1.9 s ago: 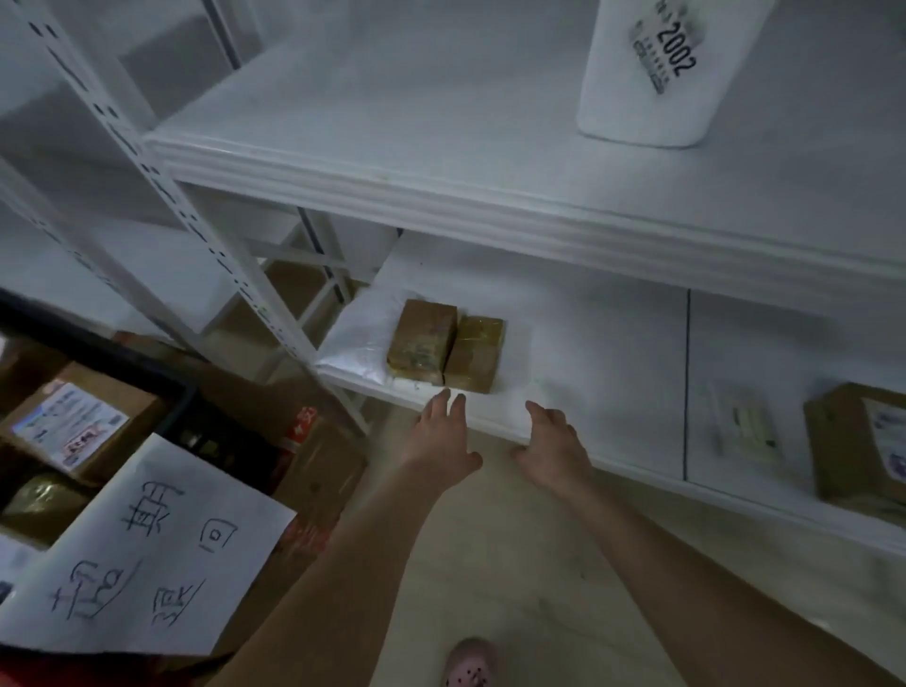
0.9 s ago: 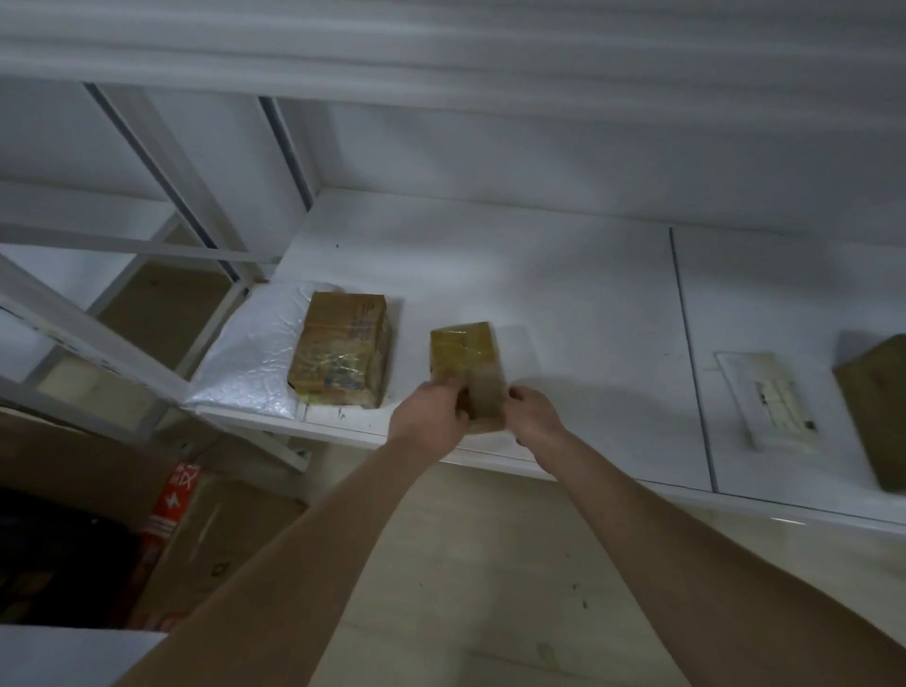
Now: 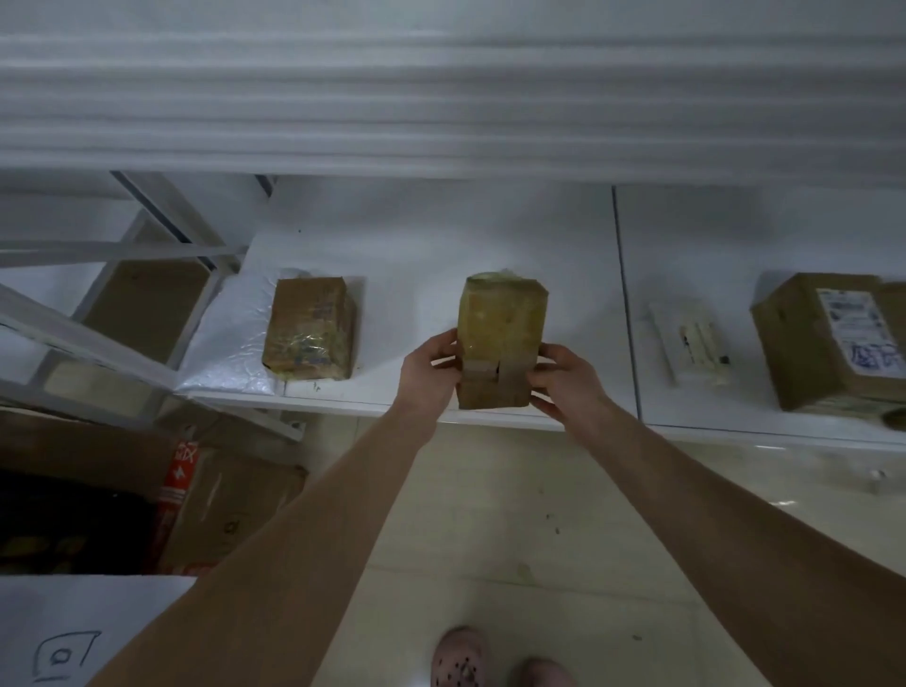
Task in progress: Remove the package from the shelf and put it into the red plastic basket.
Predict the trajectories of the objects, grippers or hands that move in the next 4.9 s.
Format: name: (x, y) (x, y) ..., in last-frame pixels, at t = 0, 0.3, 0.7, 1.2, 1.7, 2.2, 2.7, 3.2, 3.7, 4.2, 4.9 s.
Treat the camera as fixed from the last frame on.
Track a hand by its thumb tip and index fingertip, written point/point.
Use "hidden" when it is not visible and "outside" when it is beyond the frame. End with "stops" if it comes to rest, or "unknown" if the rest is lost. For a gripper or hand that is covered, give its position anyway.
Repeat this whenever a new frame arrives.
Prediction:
small flat taped cardboard box: (500, 343) (528, 365) (537, 358) (565, 364) (523, 357) (477, 378) (281, 456) outside outside outside outside
left hand: (458, 379)/(464, 334) (483, 333)/(492, 340) (514, 375)/(494, 331) (542, 386)/(528, 379) (503, 362)/(483, 337) (458, 421)/(439, 365) (247, 551)/(196, 456) outside outside outside outside
right hand: (529, 383)/(524, 349) (574, 342)/(550, 366) (567, 393)/(565, 355) (589, 392)/(629, 377) (571, 396)/(570, 385) (529, 430)/(509, 363) (289, 496)/(309, 392) outside outside outside outside

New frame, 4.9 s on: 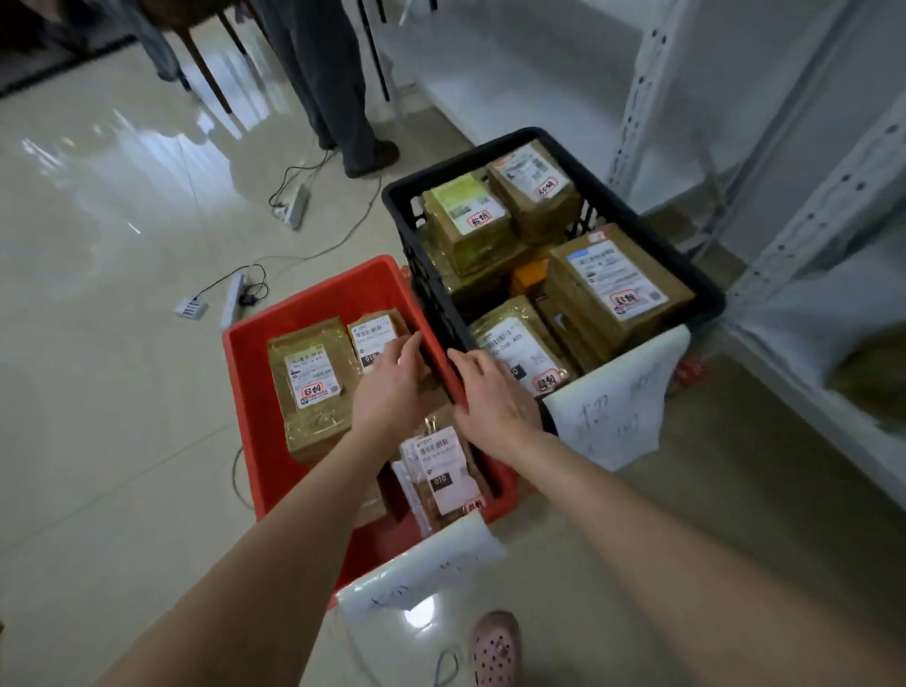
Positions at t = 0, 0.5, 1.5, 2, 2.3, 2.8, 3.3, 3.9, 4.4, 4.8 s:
thicker taped cardboard box: (872, 374) (872, 374) (901, 372) outside outside outside outside outside outside outside
left hand: (441, 387)/(416, 327) (849, 524)/(850, 428) outside/(895, 355) outside outside outside outside outside outside outside
right hand: (456, 396)/(450, 339) (885, 554)/(902, 476) outside outside outside outside outside outside outside outside

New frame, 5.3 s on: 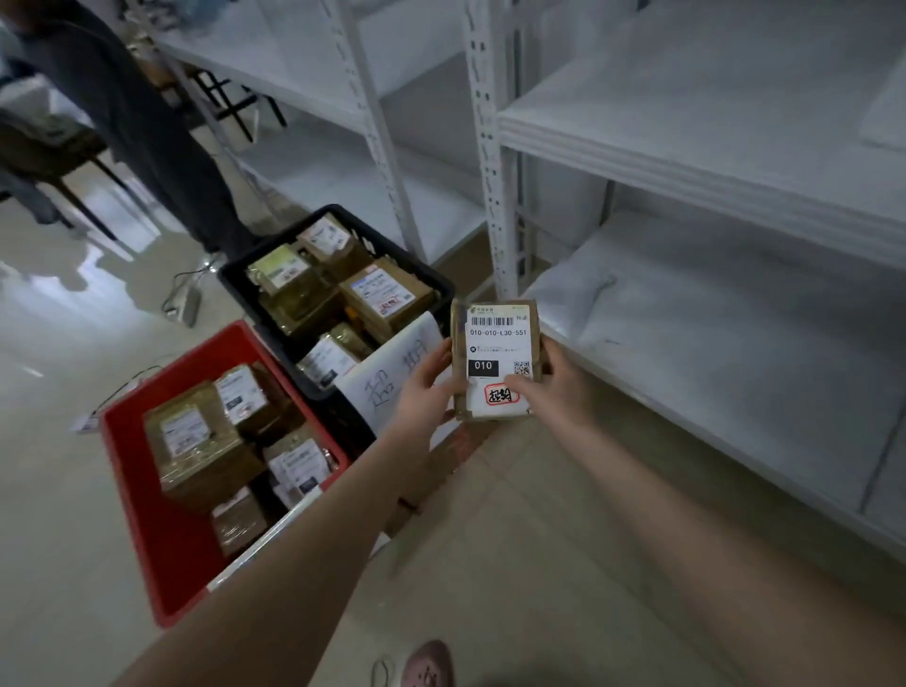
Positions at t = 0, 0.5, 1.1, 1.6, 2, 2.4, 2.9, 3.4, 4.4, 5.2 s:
thicker taped cardboard box: (497, 358) (239, 421) (239, 515) (244, 520) (241, 516) (229, 508) stops
white plastic mailer bag: (566, 295) (566, 295) (566, 295) (566, 295) (566, 295) (566, 295) (566, 295) (566, 295) (635, 343) (705, 432)
left hand: (475, 373)/(459, 338) (193, 443)/(184, 424) (205, 517)/(207, 510) (207, 522)/(206, 516) (213, 508)/(187, 486) (257, 482)/(240, 437) (452, 467)/(450, 411) (618, 416)/(618, 360) (620, 365)/(627, 343) (674, 351)/(687, 402)
right hand: (505, 377)/(528, 333) (236, 441)/(253, 386) (225, 517)/(235, 489) (234, 514)/(246, 482) (233, 500)/(250, 458) (267, 470)/(278, 427) (477, 465)/(487, 413) (655, 433)/(670, 389) (644, 365)/(670, 363) (779, 469)/(768, 452)

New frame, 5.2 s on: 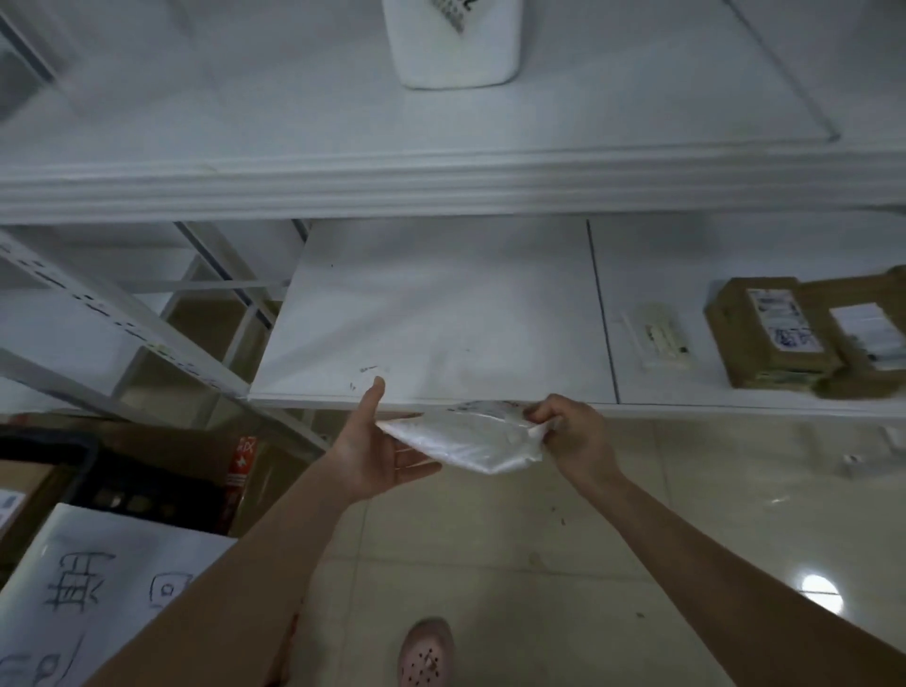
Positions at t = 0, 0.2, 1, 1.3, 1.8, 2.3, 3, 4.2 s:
white plastic mailer bag: (470, 435) (510, 456) (552, 435) (494, 451) (507, 457) (511, 440) (440, 483) outside
left hand: (390, 378)/(437, 418) (473, 432)/(480, 455) (510, 491)/(508, 477) (448, 459)/(441, 446) (456, 411)/(429, 391) (469, 466)/(449, 432) (383, 553)/(369, 480) outside
right hand: (540, 435)/(523, 427) (586, 440)/(577, 434) (547, 502)/(546, 479) (550, 479)/(572, 449) (552, 469)/(548, 461) (572, 464)/(560, 435) (479, 511)/(485, 434) outside

